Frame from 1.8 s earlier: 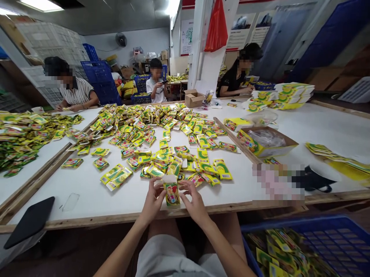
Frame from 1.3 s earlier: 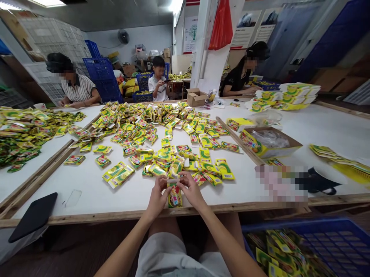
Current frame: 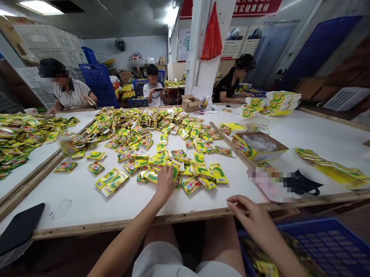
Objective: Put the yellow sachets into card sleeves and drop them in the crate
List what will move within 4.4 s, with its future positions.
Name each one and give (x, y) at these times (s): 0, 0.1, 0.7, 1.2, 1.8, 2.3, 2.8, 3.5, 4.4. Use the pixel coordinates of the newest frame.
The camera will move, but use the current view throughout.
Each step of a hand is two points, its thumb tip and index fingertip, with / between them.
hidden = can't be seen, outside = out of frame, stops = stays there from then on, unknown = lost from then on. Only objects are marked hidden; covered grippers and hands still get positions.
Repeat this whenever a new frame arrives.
yellow card sleeve packet: (172, 172) (173, 173) (168, 194) (166, 202) (167, 202) hidden hidden hidden hidden
yellow card sleeve packet: (150, 176) (150, 176) (150, 176) (150, 176) (150, 176) (154, 174) (164, 200) (161, 200) hidden
left hand: (177, 179)/(175, 167) (176, 177)/(173, 168) (167, 195)/(164, 182) (164, 191)/(165, 190) (164, 192)/(167, 190) (157, 177)/(159, 172) (163, 193)/(163, 189) (161, 191)/(162, 190) (158, 169)/(162, 158)
right hand: (232, 204)/(231, 204) (216, 200)/(213, 201) (174, 194)/(171, 184) (168, 190)/(167, 190) (168, 191)/(167, 191) (223, 201)/(222, 200) (168, 190)/(164, 189) (165, 189)/(164, 193) (234, 204)/(234, 204)

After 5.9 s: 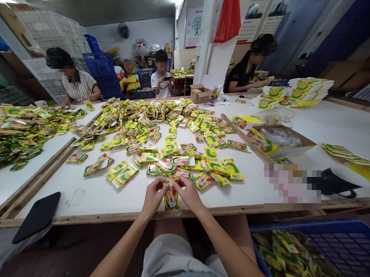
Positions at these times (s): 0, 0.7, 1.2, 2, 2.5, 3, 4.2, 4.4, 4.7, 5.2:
yellow card sleeve packet: (166, 165) (165, 164) (179, 194) (177, 198) (177, 199) hidden hidden hidden hidden hidden
yellow card sleeve packet: (183, 174) (183, 174) (183, 174) (183, 174) (183, 174) (184, 176) (178, 198) (178, 197) (178, 198) hidden
left hand: (169, 184)/(169, 182) (166, 166)/(160, 164) (175, 187)/(173, 181) (176, 188)/(177, 186) (175, 188)/(176, 186) (176, 177)/(176, 175) (177, 186)/(178, 185) (176, 183)/(177, 182) (176, 188)/(177, 185) (159, 158)/(161, 152)
right hand: (173, 181)/(172, 183) (273, 211)/(273, 210) (183, 189)/(183, 181) (180, 187)/(179, 187) (177, 186)/(176, 187) (266, 204)/(264, 205) (180, 186)/(179, 185) (179, 182)/(179, 183) (179, 185)/(178, 186) (273, 216)/(272, 214)

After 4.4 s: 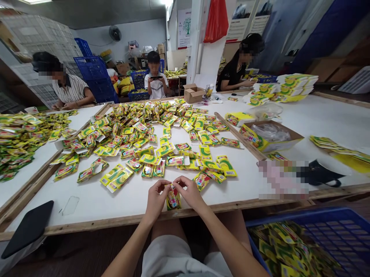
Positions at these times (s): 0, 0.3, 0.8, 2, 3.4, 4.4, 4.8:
yellow card sleeve packet: (150, 159) (150, 159) (146, 159) (168, 199) hidden hidden hidden
yellow card sleeve packet: (210, 165) (210, 165) (210, 165) (210, 165) (211, 161) (173, 196) (174, 196)
left hand: (171, 184)/(172, 182) (171, 188)/(172, 186) (153, 160)/(155, 153) (167, 188)/(170, 187) (169, 191)/(168, 185) (171, 187)/(171, 179) (171, 183)/(172, 183)
right hand: (174, 182)/(173, 184) (173, 186)/(172, 187) (264, 210)/(264, 208) (171, 187)/(169, 189) (207, 159)/(209, 162) (176, 183)/(174, 180) (175, 181)/(174, 184)

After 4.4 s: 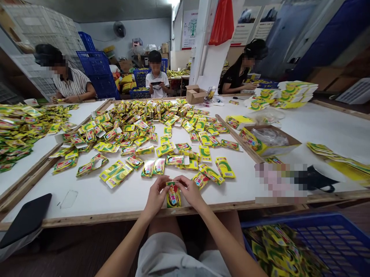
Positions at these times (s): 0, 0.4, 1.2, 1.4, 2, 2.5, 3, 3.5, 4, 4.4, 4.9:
yellow card sleeve packet: (200, 181) (200, 181) (200, 181) (200, 181) (200, 181) (202, 180) (176, 188) (169, 196) (169, 198) (170, 197) (230, 208)
yellow card sleeve packet: (212, 174) (212, 174) (212, 174) (212, 174) (212, 174) (215, 175) (201, 182) stops
left hand: (171, 186)/(171, 178) (171, 182)/(172, 182) (170, 182)/(172, 182) (172, 179)/(173, 181) (177, 187)/(176, 181) (197, 189)/(196, 177) (176, 185)/(170, 173) (167, 187)/(167, 184) (168, 186)/(170, 184) (169, 184)/(170, 183) (173, 189)/(172, 183)
right hand: (175, 183)/(173, 180) (174, 180)/(174, 183) (176, 183)/(174, 184) (176, 184)/(174, 183) (186, 187)/(183, 186) (215, 177)/(213, 172) (183, 186)/(183, 178) (172, 184)/(170, 184) (172, 184)/(171, 185) (173, 183)/(173, 184) (225, 192)/(221, 192)

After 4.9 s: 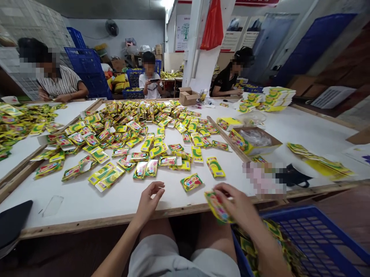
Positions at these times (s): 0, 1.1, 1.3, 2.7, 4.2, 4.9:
yellow card sleeve packet: (191, 182) (165, 196) (164, 198) hidden hidden hidden
yellow card sleeve packet: (140, 170) (140, 170) (140, 170) (135, 179) (164, 198) hidden
yellow card sleeve packet: (151, 168) (151, 168) (151, 168) (151, 168) (151, 168) (163, 186)
left hand: (164, 190)/(164, 185) (163, 194)/(162, 184) (160, 188)/(161, 184) (140, 186)/(131, 178) (162, 186)/(164, 185) (164, 196)/(156, 180)
right hand: (213, 191)/(210, 192) (171, 188)/(170, 185) (166, 182)/(165, 181) (194, 194)/(194, 194) (164, 184)/(164, 185) (171, 183)/(175, 176)

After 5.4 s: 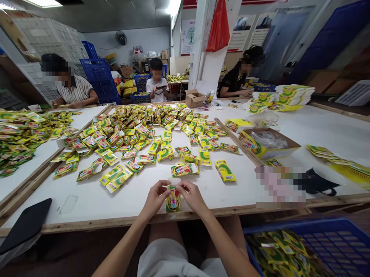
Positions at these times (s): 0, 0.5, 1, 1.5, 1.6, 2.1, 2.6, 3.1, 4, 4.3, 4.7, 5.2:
yellow card sleeve packet: (183, 169) (183, 169) (183, 169) (185, 170) (182, 171) (183, 187) (169, 201) (171, 209) (165, 208) (164, 207) (163, 205) (165, 207)
left hand: (171, 191)/(171, 186) (173, 189)/(174, 188) (173, 193)/(174, 190) (184, 176)/(181, 163) (183, 173)/(181, 169) (163, 174)/(176, 184) (165, 183)/(163, 176) (167, 187)/(170, 185) (156, 184)/(166, 184) (156, 184)/(165, 184) (158, 183)/(164, 182) (159, 185)/(166, 185)
right hand: (177, 186)/(177, 189) (175, 188)/(174, 189) (174, 190)/(173, 191) (240, 199)/(238, 197) (216, 194)/(214, 191) (191, 184)/(193, 183) (178, 193)/(180, 193) (170, 191)/(170, 186) (169, 195)/(167, 186) (168, 195)/(166, 185) (167, 194)/(166, 185) (166, 188)/(168, 186)

